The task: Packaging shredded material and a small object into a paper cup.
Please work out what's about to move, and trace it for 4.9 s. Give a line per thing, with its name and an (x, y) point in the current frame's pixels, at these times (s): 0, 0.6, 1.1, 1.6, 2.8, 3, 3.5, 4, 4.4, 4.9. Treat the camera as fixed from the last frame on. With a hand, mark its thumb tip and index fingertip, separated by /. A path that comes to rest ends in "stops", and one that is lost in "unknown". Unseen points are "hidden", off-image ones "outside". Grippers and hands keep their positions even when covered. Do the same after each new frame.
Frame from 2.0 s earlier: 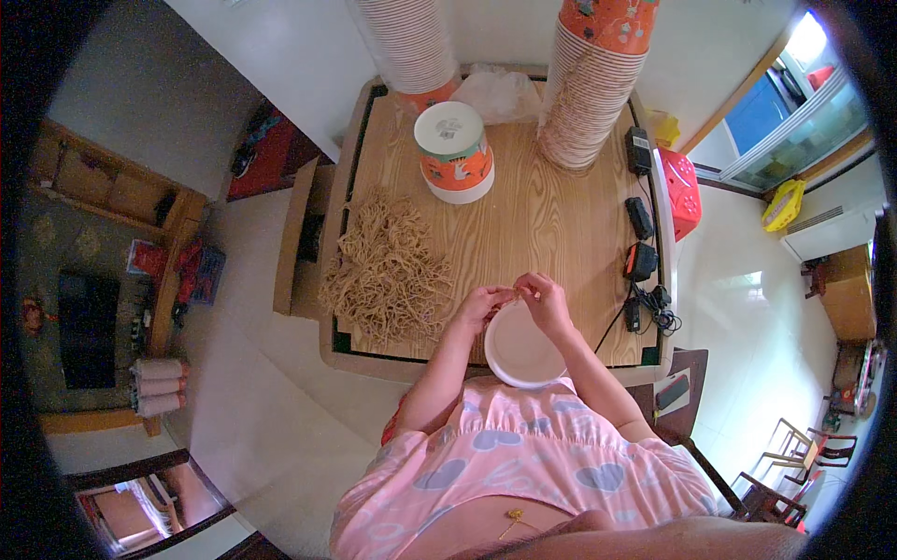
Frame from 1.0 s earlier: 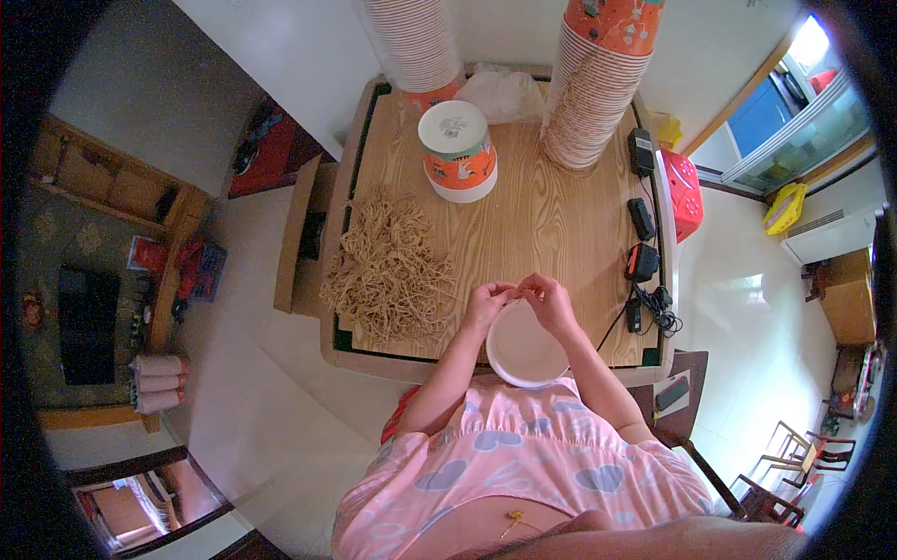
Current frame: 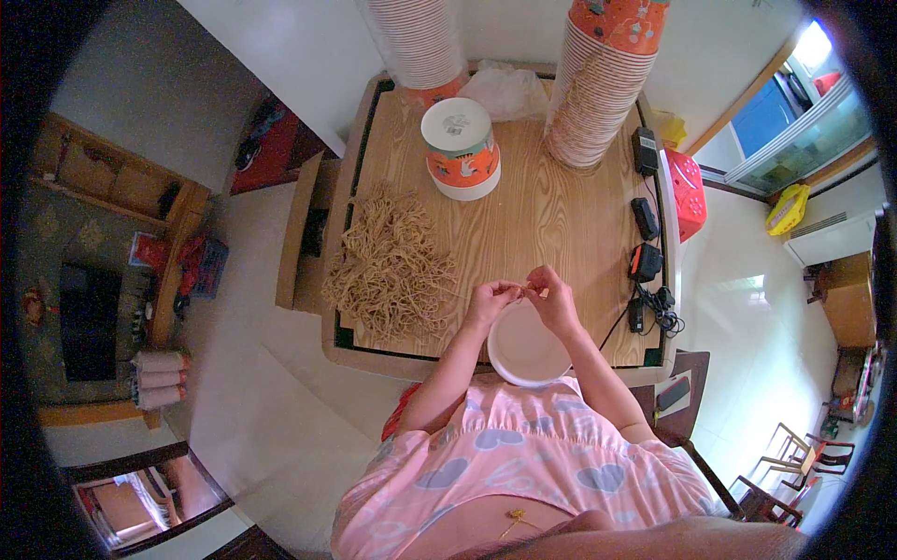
short piece of brown twine: (526, 290) (527, 290) (527, 291) (519, 290) (512, 286) (509, 285) (511, 288) (506, 282) stops
left hand: (519, 289)/(519, 288) (518, 290)/(521, 286) (517, 291)/(521, 289) (513, 288)/(519, 287) (506, 283)/(508, 277) (502, 284)/(504, 278) (506, 292)/(507, 287) (502, 283)/(502, 271) (507, 279)/(508, 277) (503, 268)/(501, 269)
right hand: (531, 292)/(535, 280) (531, 291)/(535, 281) (530, 291)/(534, 281) (527, 290)/(525, 287) (514, 289)/(519, 277) (517, 292)/(520, 280) (515, 288)/(521, 280) (516, 288)/(520, 283) (513, 284)/(518, 283) (514, 280)/(516, 281)

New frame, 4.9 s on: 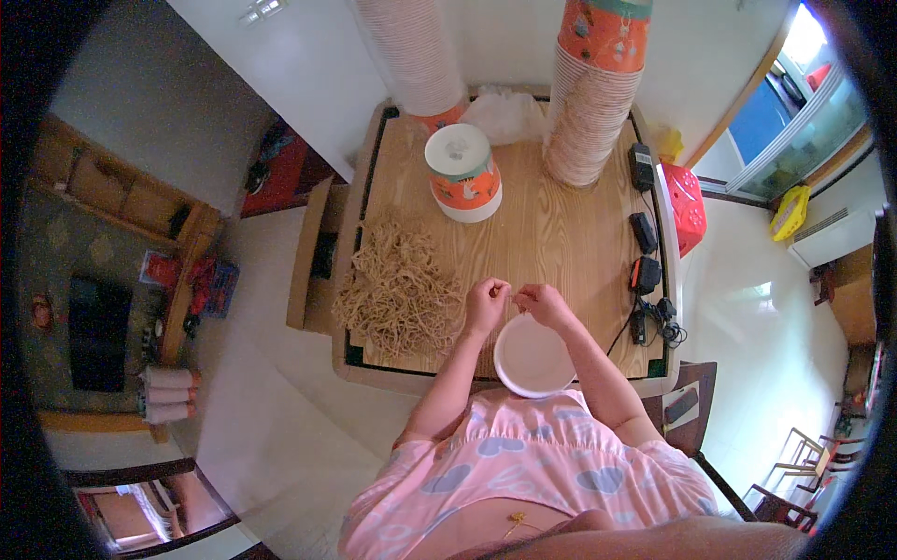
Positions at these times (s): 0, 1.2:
left hand: (506, 287)/(504, 287) (519, 303)/(520, 294)

